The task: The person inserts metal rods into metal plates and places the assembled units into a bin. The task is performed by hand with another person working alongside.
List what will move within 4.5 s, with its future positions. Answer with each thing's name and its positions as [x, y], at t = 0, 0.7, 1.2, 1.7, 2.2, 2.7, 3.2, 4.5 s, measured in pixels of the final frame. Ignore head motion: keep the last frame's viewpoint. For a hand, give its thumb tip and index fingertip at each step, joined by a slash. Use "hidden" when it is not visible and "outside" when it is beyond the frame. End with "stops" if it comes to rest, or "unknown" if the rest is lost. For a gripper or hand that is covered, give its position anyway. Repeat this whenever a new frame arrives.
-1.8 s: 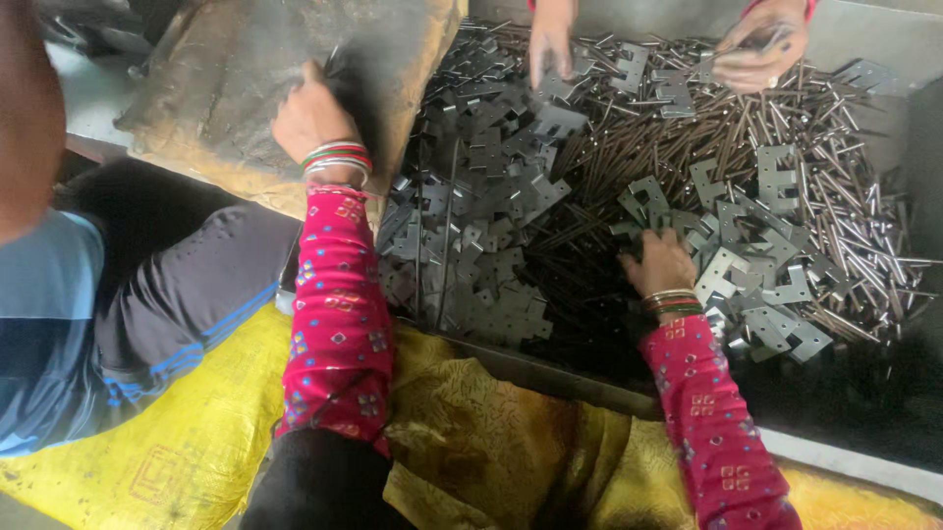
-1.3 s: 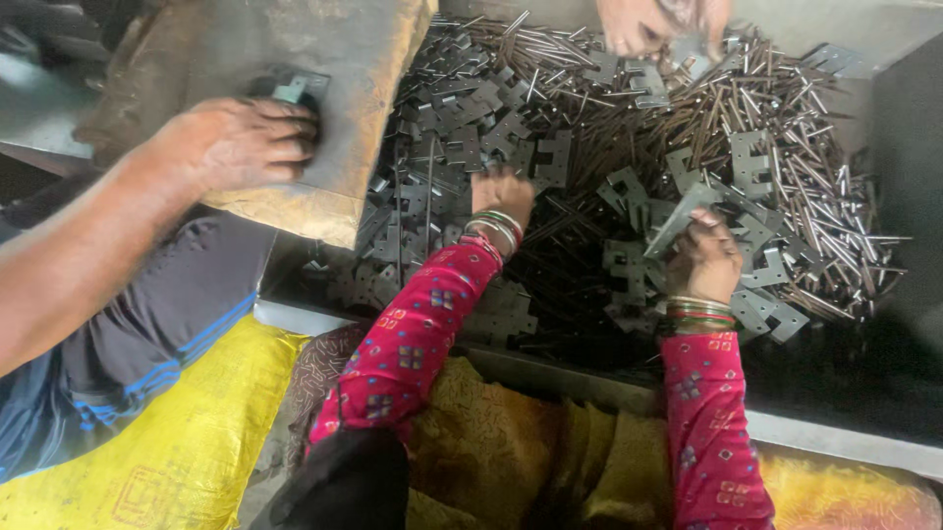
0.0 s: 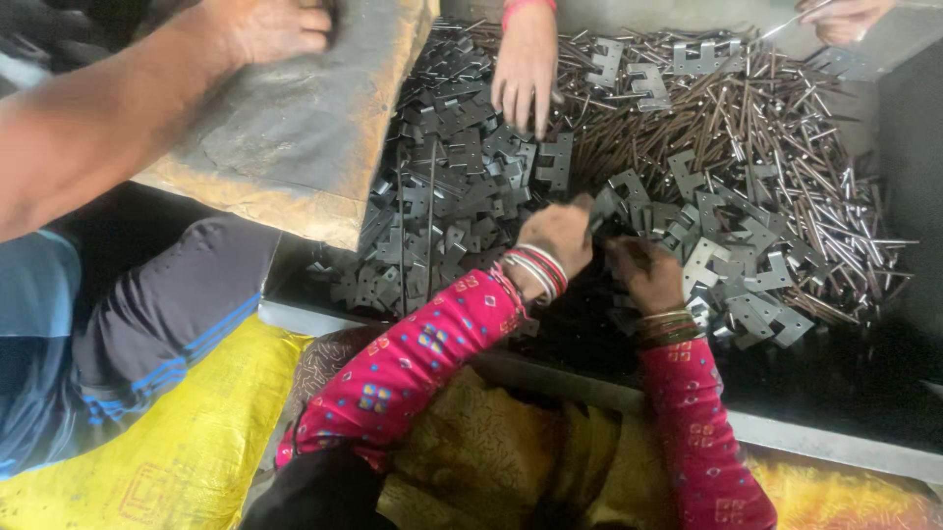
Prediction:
notched steel hinge plate: [601, 215] [288, 136] [288, 136] hidden hidden hidden hidden hidden
notched steel hinge plate: [604, 209] [306, 136] [306, 136] hidden hidden hidden hidden hidden
thin metal rod: [506, 195] [281, 138] [281, 138] hidden hidden hidden hidden hidden
notched steel hinge plate: hidden [666, 250] [626, 297] [554, 324] [659, 303] [627, 271] [305, 94] [268, 130]
notched steel hinge plate: hidden hidden hidden [568, 197] [578, 161] [624, 253] [309, 94] [290, 127]
thin metal rod: hidden hidden hidden hidden [646, 290] hidden hidden [260, 127]
notched steel hinge plate: hidden hidden hidden hidden hidden hidden [637, 273] [651, 247]
left hand: [583, 229]/[581, 214] [515, 171]/[517, 154] [534, 268]/[528, 267] [564, 186]/[565, 178] [556, 178]/[562, 148] [608, 264]/[614, 247] [287, 101]/[286, 84] [517, 226]/[523, 214]
right hand: [614, 244]/[624, 240] [645, 256]/[649, 246] [595, 307]/[611, 302] [570, 343]/[569, 332] [664, 284]/[638, 272] [650, 281]/[619, 274] [631, 275]/[652, 254] [626, 251]/[619, 245]

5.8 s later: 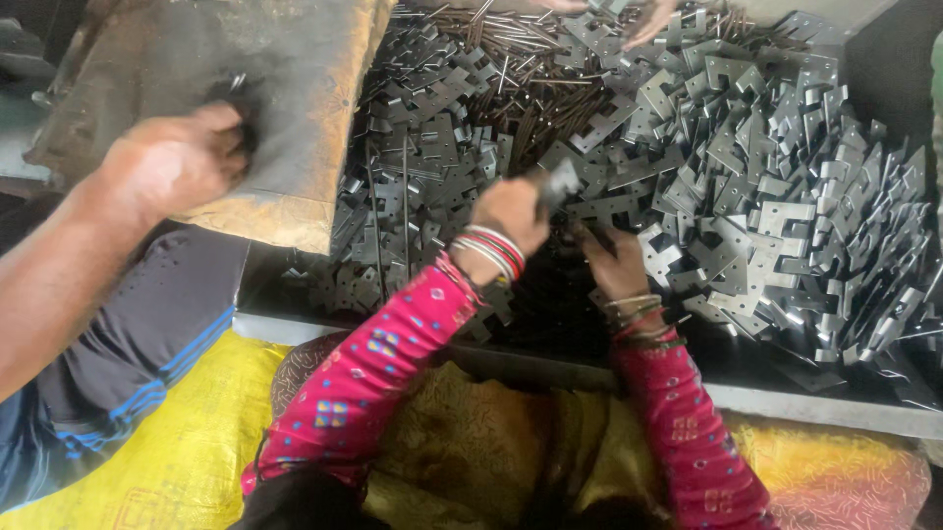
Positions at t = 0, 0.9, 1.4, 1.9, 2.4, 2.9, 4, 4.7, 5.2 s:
notched steel hinge plate: [557, 183] [216, 117] stops
notched steel hinge plate: [560, 174] [241, 121] stops
notched steel hinge plate: hidden [671, 215] [538, 268] [549, 266] [668, 250] [503, 153] [169, 126] stops
notched steel hinge plate: hidden hidden hidden hidden [540, 203] [511, 147] [204, 125] [204, 125] hidden
notched steel hinge plate: hidden hidden hidden hidden hidden hidden [685, 256] [584, 250] [636, 273]
left hand: [542, 207]/[536, 202] [515, 305]/[505, 294] [500, 275]/[493, 269] [528, 218]/[523, 201] [532, 215]/[529, 205] [477, 184]/[485, 166] [495, 280]/[491, 274] [502, 281]/[510, 273] [556, 239]/[545, 225]
right hand: [582, 229]/[581, 228] [693, 218]/[686, 210] [554, 270]/[555, 266] [560, 276]/[559, 264] [670, 218]/[657, 222] [573, 244]/[592, 237] [703, 232]/[688, 228] [571, 261]/[579, 248] [643, 254]/[627, 239]

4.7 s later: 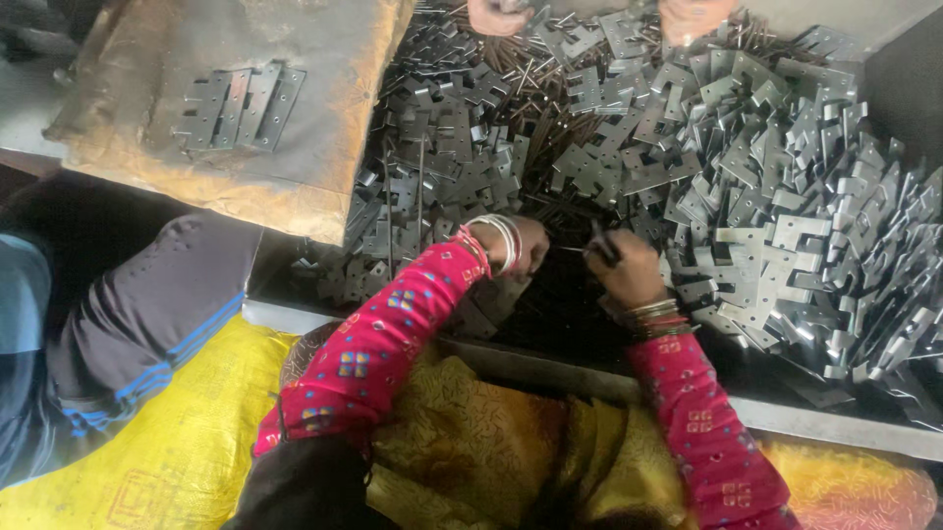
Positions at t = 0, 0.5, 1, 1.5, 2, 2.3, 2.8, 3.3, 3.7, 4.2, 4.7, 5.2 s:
notched steel hinge plate: [604, 244] [657, 269] [658, 261] [589, 172] [221, 92] [183, 109] [183, 109] hidden hidden hidden hidden hidden
notched steel hinge plate: hidden [577, 237] [589, 160] [595, 166] [231, 91] [214, 105] [214, 105] hidden hidden hidden hidden hidden
notched steel hinge plate: hidden hidden hidden [732, 254] [688, 240] [663, 250] [713, 262] [579, 231] [582, 233] [649, 264] [443, 104] [314, 106]
notched steel hinge plate: hidden hidden hidden hidden hidden hidden hidden [503, 233] [502, 247] [540, 172] [455, 91] [331, 94]
left hand: [518, 273]/[526, 266] [577, 232]/[566, 218] [579, 173]/[580, 150] [564, 189]/[571, 165] [216, 105]/[203, 81] [453, 87]/[438, 77] [518, 252]/[519, 248] [508, 220]/[508, 215] [508, 218]/[508, 208] [531, 186]/[540, 153] [433, 147]/[435, 118] [194, 65]/[151, 47]
right hand: [589, 255]/[598, 243] [664, 250]/[647, 235] [671, 241]/[656, 229] [704, 261]/[749, 244] [703, 254]/[706, 252] [701, 262]/[704, 257] [704, 262]/[694, 246] [588, 250]/[591, 236] [576, 242]/[582, 221] [670, 218]/[654, 209] [737, 214]/[788, 199] [766, 219]/[786, 215]

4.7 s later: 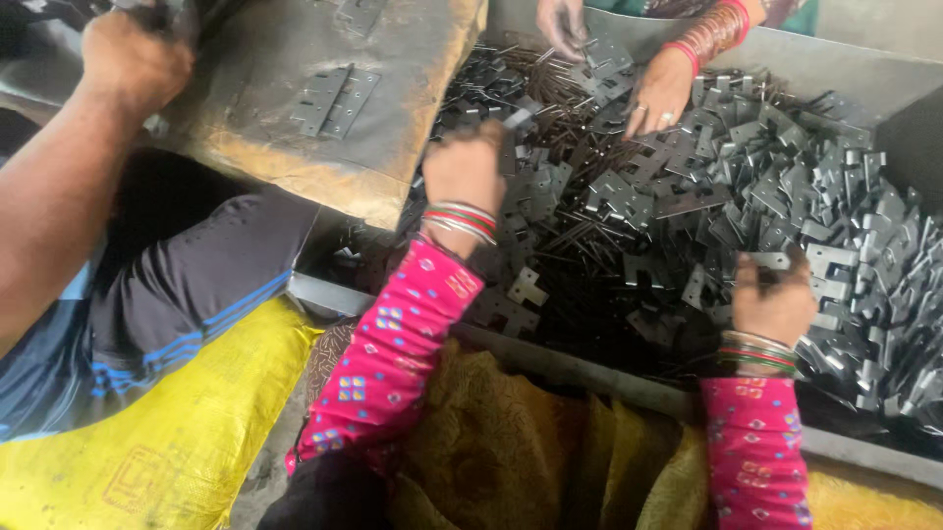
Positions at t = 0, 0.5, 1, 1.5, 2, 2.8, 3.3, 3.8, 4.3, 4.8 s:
notched steel hinge plate: [498, 135] [383, 124] [268, 112] hidden hidden hidden hidden hidden hidden hidden
notched steel hinge plate: [508, 127] [399, 117] [291, 106] hidden hidden hidden hidden hidden hidden hidden
notched steel hinge plate: [769, 262] [757, 262] [795, 268] [605, 283] [675, 264] [592, 180] [379, 94] [325, 109] stops
notched steel hinge plate: hidden hidden hidden [570, 210] [543, 167] [598, 176] [387, 97] [345, 109] stops
notched steel hinge plate: hidden hidden hidden hidden hidden hidden [653, 262] [726, 289] [547, 305] [653, 300]
notched steel hinge plate: hidden hidden hidden hidden hidden hidden hidden hidden [553, 217] [621, 237]
left hand: [481, 173]/[487, 148] [288, 75]/[256, 55] [536, 285]/[534, 277] [555, 188]/[551, 188] [535, 154]/[539, 155] [563, 216]/[570, 190] [358, 98]/[336, 59] [544, 292]/[540, 284] [554, 214]/[546, 206] [636, 256]/[625, 238]
right hand: [743, 258]/[786, 248] [765, 266]/[783, 264] [815, 282]/[812, 272] [586, 291]/[602, 288] [657, 259]/[652, 255] [626, 272]/[644, 261] [646, 256]/[649, 241] [743, 269]/[731, 247] [550, 316]/[555, 299] [680, 267]/[652, 258]

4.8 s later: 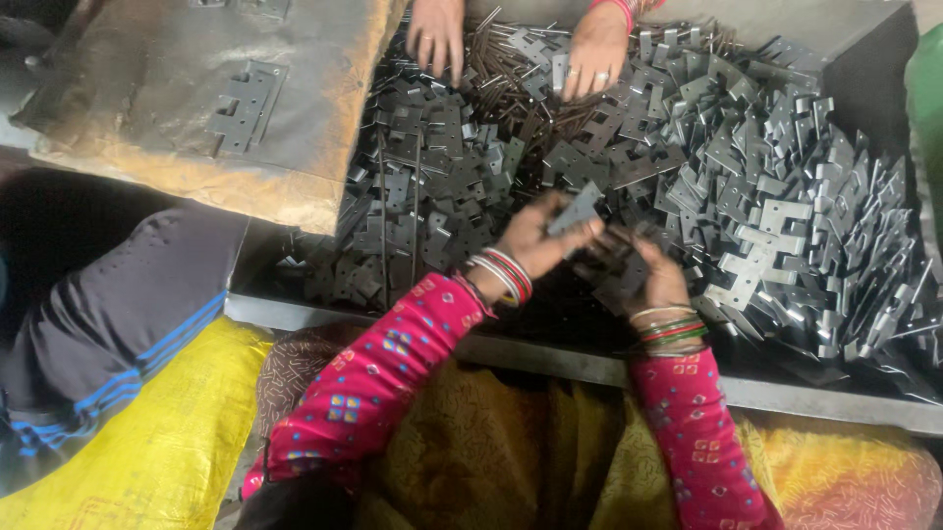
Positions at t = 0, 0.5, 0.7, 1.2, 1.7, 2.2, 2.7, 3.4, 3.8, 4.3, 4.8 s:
notched steel hinge plate: [616, 272] [565, 191] [547, 141] [193, 89] [168, 108] stops
notched steel hinge plate: [576, 211] [571, 185] [553, 136] [381, 122] [189, 106] stops
notched steel hinge plate: hidden hidden [761, 247] [692, 242] [762, 274] [536, 275] [587, 249] [580, 213] [277, 83] [232, 104] [232, 104]
notched steel hinge plate: hidden hidden hidden hidden hidden [509, 169] [510, 155] [584, 206] [284, 86] [257, 102] [257, 102]
notched steel hinge plate: hidden hidden hidden hidden hidden hidden hidden hidden [763, 268] [760, 267] [639, 262]
left hand: [593, 229]/[582, 211] [544, 212]/[552, 190] [518, 174]/[525, 151] [189, 108]/[185, 87] [458, 222]/[455, 213] [492, 157]/[492, 142] [478, 161]/[491, 129] [562, 226]/[566, 192] [249, 86]/[243, 64] [488, 244]/[489, 233] [495, 222]/[495, 224]
right hand: [640, 235]/[612, 228] [704, 243]/[782, 235] [740, 264]/[775, 254] [703, 246]/[707, 239] [828, 250]/[772, 245] [539, 297]/[546, 275] [562, 260]/[562, 257] [638, 257]/[662, 232] [739, 296]/[775, 284] [808, 279]/[818, 274] [626, 251]/[617, 257]

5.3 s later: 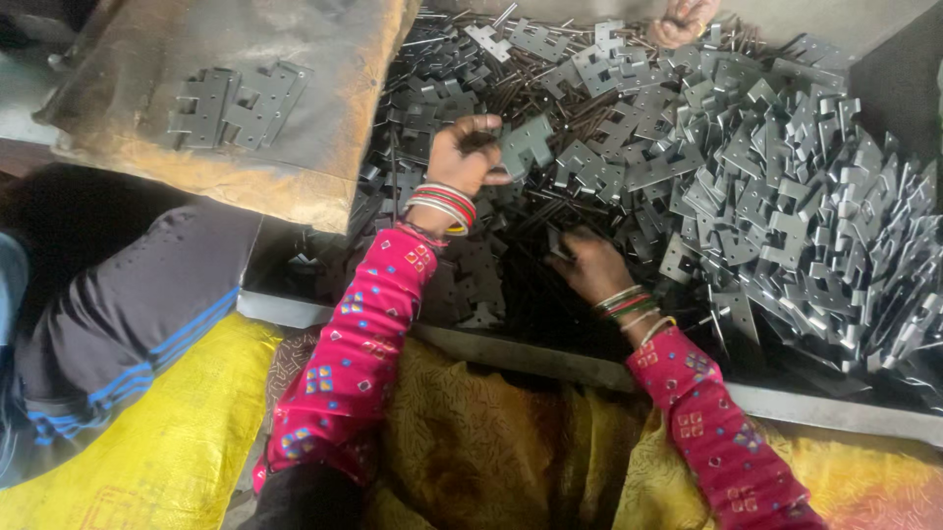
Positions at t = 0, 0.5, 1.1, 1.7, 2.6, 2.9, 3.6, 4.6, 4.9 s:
notched steel hinge plate: [558, 243] [642, 276] [319, 71] [301, 92] [301, 92] [301, 92] hidden hidden hidden
notched steel hinge plate: [525, 147] [616, 239] [329, 71] [321, 93] [321, 93] [321, 93] hidden hidden hidden
notched steel hinge plate: hidden hidden [783, 252] [768, 273] [580, 265] [693, 258] [565, 236] [372, 114] [313, 77]
notched steel hinge plate: hidden hidden hidden hidden [515, 166] [502, 138] [573, 226] [380, 110] [322, 74]
thin metal rod: hidden hidden hidden hidden [546, 258] [688, 247] hidden hidden hidden
notched steel hinge plate: hidden hidden hidden hidden hidden hidden [740, 227] [663, 228] [731, 258]
left hand: [496, 153]/[501, 122] [630, 267]/[620, 225] [357, 93]/[362, 68] [399, 128]/[395, 99] [541, 194]/[541, 173] [493, 113]/[518, 130] [568, 201]/[575, 185] [348, 91]/[339, 72] [486, 188]/[483, 190]
right hand: [554, 261]/[559, 244] [664, 241]/[632, 238] [759, 270]/[774, 258] [850, 255]/[835, 260] [566, 282]/[576, 270] [718, 230]/[707, 229] [710, 225]/[750, 219] [706, 227]/[705, 221] [812, 245]/[742, 222]

